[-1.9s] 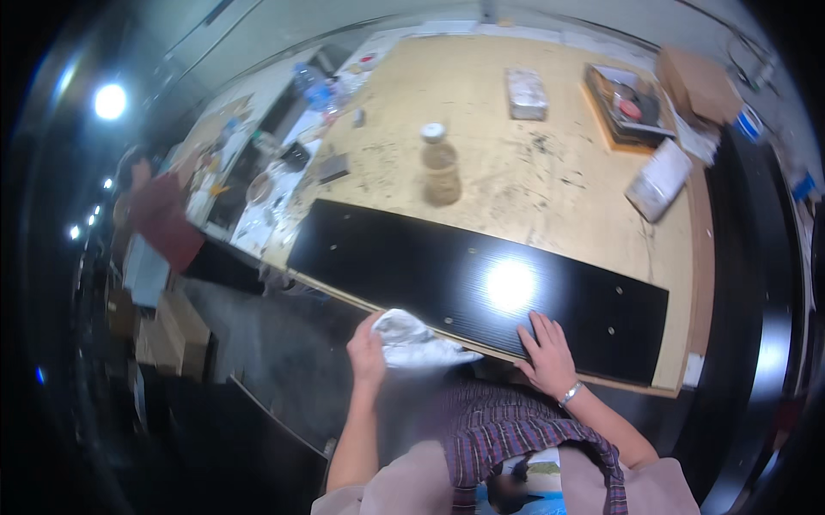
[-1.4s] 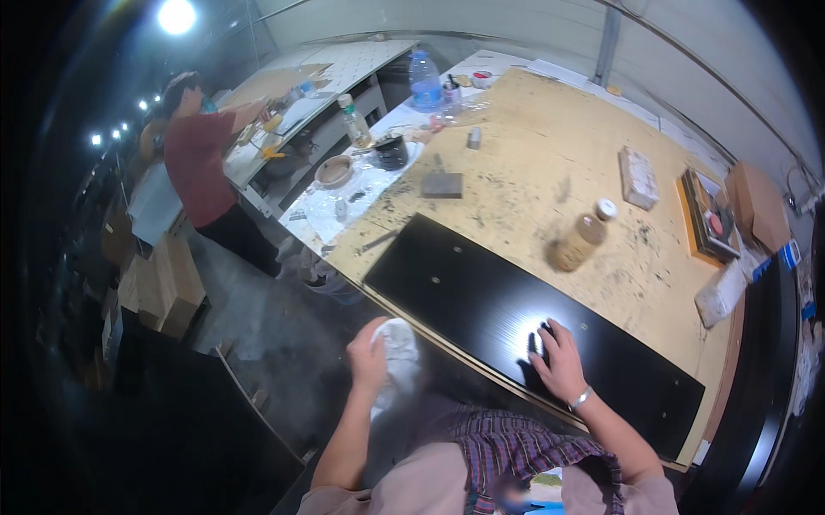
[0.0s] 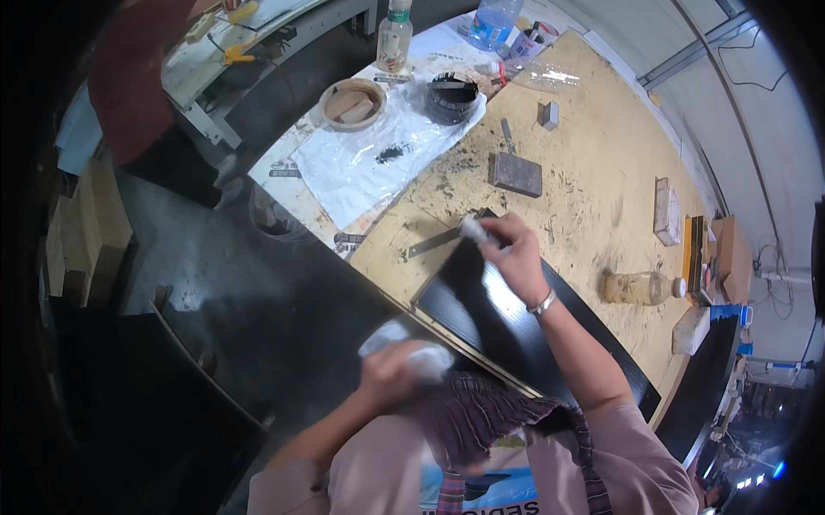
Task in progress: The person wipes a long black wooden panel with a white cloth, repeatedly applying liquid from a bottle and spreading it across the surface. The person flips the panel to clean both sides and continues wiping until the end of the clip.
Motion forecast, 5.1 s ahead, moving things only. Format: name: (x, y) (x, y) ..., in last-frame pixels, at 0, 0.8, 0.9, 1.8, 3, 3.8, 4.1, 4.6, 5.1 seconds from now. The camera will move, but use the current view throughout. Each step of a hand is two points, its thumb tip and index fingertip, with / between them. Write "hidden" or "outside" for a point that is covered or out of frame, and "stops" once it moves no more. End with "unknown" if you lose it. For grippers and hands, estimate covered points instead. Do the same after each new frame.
stained white cloth: (410, 350) (380, 367) (381, 366) (381, 361) (399, 327) (484, 331) (484, 330) (478, 329) (477, 322)
long black wooden panel: (528, 328) (528, 328) (528, 328) (528, 328) (528, 328) (560, 362) stops
small grey applicator sponge with a black face: (474, 232) (436, 283) (466, 243) (518, 208) (604, 317) (638, 363) (661, 402) (660, 394) (624, 452)
left hand: (412, 357)/(421, 345) (366, 368)/(370, 353) (365, 367)/(370, 352) (357, 358)/(362, 343) (377, 304)/(390, 279) (506, 317)/(520, 300) (498, 309)/(513, 292) (493, 303)/(504, 286) (491, 299)/(500, 282)
right hand: (476, 249)/(469, 228) (455, 286)/(444, 270) (474, 252)/(468, 236) (507, 213)/(512, 212) (592, 316)/(594, 324) (617, 359)/(619, 360) (654, 398)/(653, 400) (654, 397)/(657, 392) (619, 455)/(622, 448)

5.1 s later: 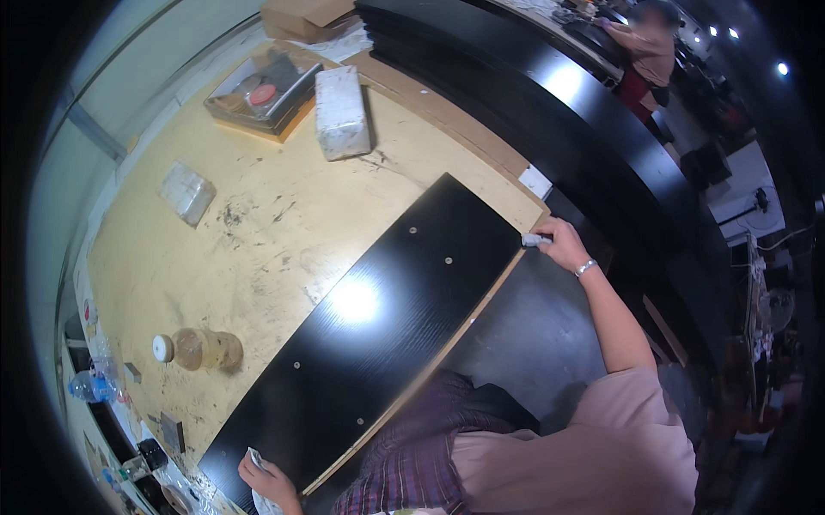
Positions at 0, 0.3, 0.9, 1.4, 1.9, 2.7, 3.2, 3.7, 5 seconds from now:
stained white cloth: (266, 501) (254, 464) (261, 465) (260, 463) (262, 466) (282, 465) (263, 451) stops
long black wooden panel: (363, 332) (370, 333) (379, 347) (379, 348) (380, 349) (337, 403) stops
small grey applicator sponge with a black face: (535, 239) (525, 233) (544, 252) (530, 266) (510, 303) (342, 412) (247, 508) (254, 511) (169, 461)
left hand: (262, 462)/(248, 453) (250, 402)/(241, 389) (262, 406)/(254, 391) (258, 405)/(250, 389) (262, 405)/(253, 389) (252, 427)/(234, 416) (180, 502)/(177, 498) (174, 498)/(173, 494) (151, 454)/(152, 454)
right hand: (540, 243)/(532, 233) (526, 242)/(521, 230) (541, 258)/(544, 246) (528, 275)/(532, 264) (514, 302)/(515, 290) (345, 408)/(328, 405) (245, 507)/(241, 501) (251, 509)/(247, 504) (164, 457)/(167, 457)

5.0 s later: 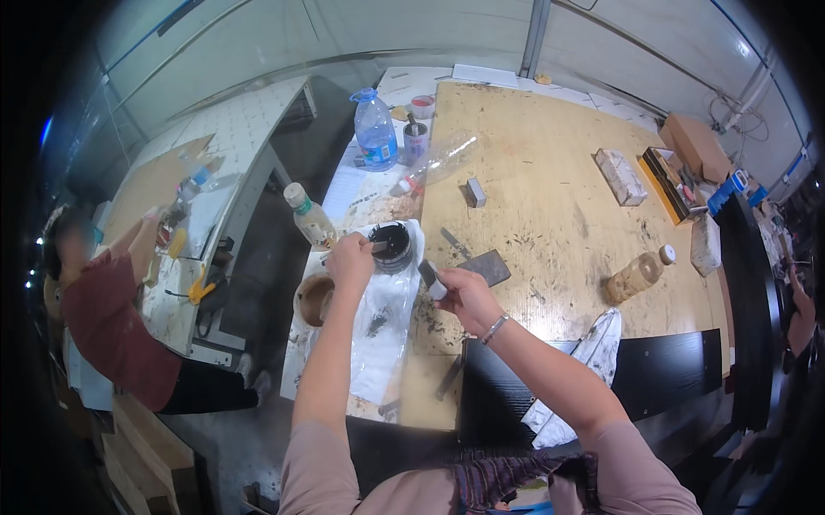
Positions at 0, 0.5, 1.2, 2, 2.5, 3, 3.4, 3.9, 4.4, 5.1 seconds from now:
stained white cloth: (592, 359) (592, 359) (592, 359) (592, 359) (592, 359) (575, 403) (577, 380) (579, 379) (580, 374) (574, 372)
small grey applicator sponge with a black face: (432, 279) (411, 259) (410, 259) (497, 324) (563, 361) (670, 403) (683, 409) (695, 397) (715, 388) (692, 399)
thin metal blade: (378, 246) (378, 252) (386, 262) (383, 244) (339, 247) hidden hidden hidden hidden hidden
left hand: (370, 245)/(366, 246) (365, 258)/(366, 263) (372, 270)/(374, 274) (374, 246)/(366, 252) (354, 255)/(348, 250) (584, 363)/(586, 329) (590, 353)/(593, 328) stops
right hand: (441, 273)/(432, 274) (417, 249)/(410, 255) (418, 253)/(411, 258) (509, 318)/(495, 316) (574, 367)/(565, 358) (669, 404)/(671, 396) (680, 412)/(687, 406) (693, 400)/(699, 395) (711, 391)/(715, 387) (687, 403)/(694, 397)

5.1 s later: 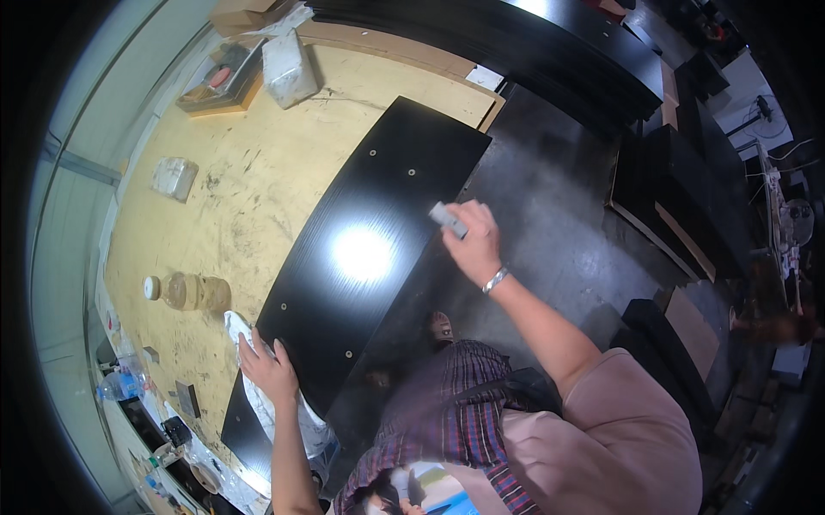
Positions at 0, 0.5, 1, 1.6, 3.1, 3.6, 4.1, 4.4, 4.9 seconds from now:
stained white cloth: (264, 397) (267, 401) (250, 462) (242, 458) (236, 479) (248, 460) (226, 446) (286, 412) (291, 409)
long black wooden panel: (353, 281) (353, 278) (328, 320) (309, 359) (281, 417) stops
small grey applicator sponge with a black face: (449, 220) (418, 274) (348, 391) (302, 477) (278, 497) (251, 505) (271, 491) (291, 489) (294, 489)
left hand: (274, 343)/(252, 329) (270, 348)/(255, 330) (250, 430)/(243, 416) (238, 426)/(231, 415) (270, 498)/(278, 486) (250, 513)/(249, 501) (275, 499)/(268, 489) (297, 494)/(285, 488) (302, 494)/(289, 492)
right hand: (447, 232)/(446, 217) (417, 284)/(413, 267) (353, 393)/(344, 384) (310, 482)/(300, 475) (276, 503)/(267, 487) (244, 441)/(241, 435) (221, 408)/(201, 407) (268, 383)/(255, 374) (269, 382)/(256, 371)

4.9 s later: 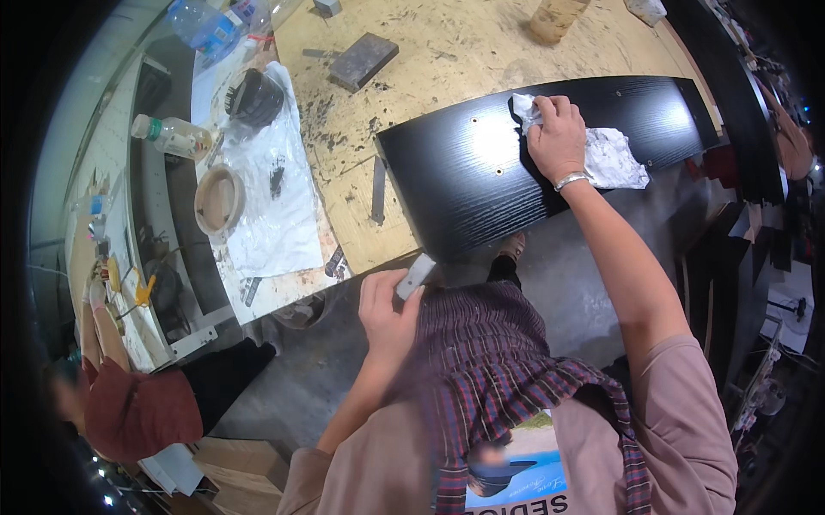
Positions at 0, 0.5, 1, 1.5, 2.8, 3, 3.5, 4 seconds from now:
small grey applicator sponge with a black face: (415, 276) (414, 285) (396, 241) (423, 289) (412, 277) (415, 278) (413, 275) (417, 284)
left hand: (416, 291)/(404, 276) (415, 296)/(404, 283) (398, 259)/(384, 242) (418, 303)/(408, 287) (414, 296)/(401, 283) (417, 296)/(403, 285) (417, 292)/(402, 283) (418, 299)/(406, 288)

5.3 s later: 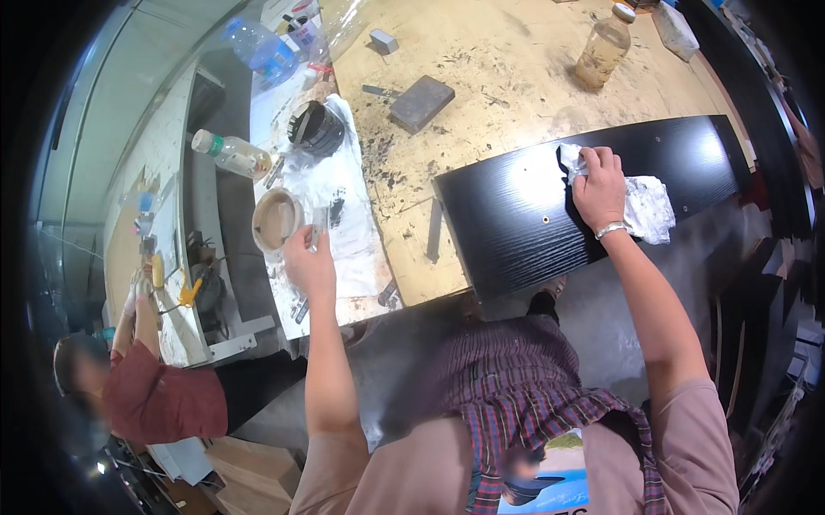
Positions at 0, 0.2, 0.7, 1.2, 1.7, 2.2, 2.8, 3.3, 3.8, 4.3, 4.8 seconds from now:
stained white cloth: (637, 203) (639, 204) (475, 265) (534, 262) (598, 193) (567, 177) (570, 176) (571, 175) (563, 170) (557, 157) (557, 157)
thin metal blade: (275, 171) (275, 171) (275, 171) (275, 171) (275, 171) (302, 137) (296, 134) (305, 219) (327, 218) (346, 226) (348, 235)
left hand: (321, 233)/(307, 226) (366, 228)/(349, 209) (463, 223)/(443, 192) (556, 266)/(561, 223) (582, 221)/(566, 201) (296, 152)/(295, 150) (286, 148)/(285, 152) (308, 241)/(309, 240) (325, 241)/(329, 238) (342, 246)/(346, 243) (338, 260)/(339, 259)
right hand: (585, 175)/(584, 153) (582, 173)/(581, 155) (585, 225)/(581, 207) (636, 211)/(631, 192) (597, 191)/(574, 174) (573, 194)/(563, 175) (578, 195)/(566, 173) (580, 189)/(568, 170) (574, 189)/(562, 159) (375, 222)/(387, 225) (372, 217)/(376, 225)

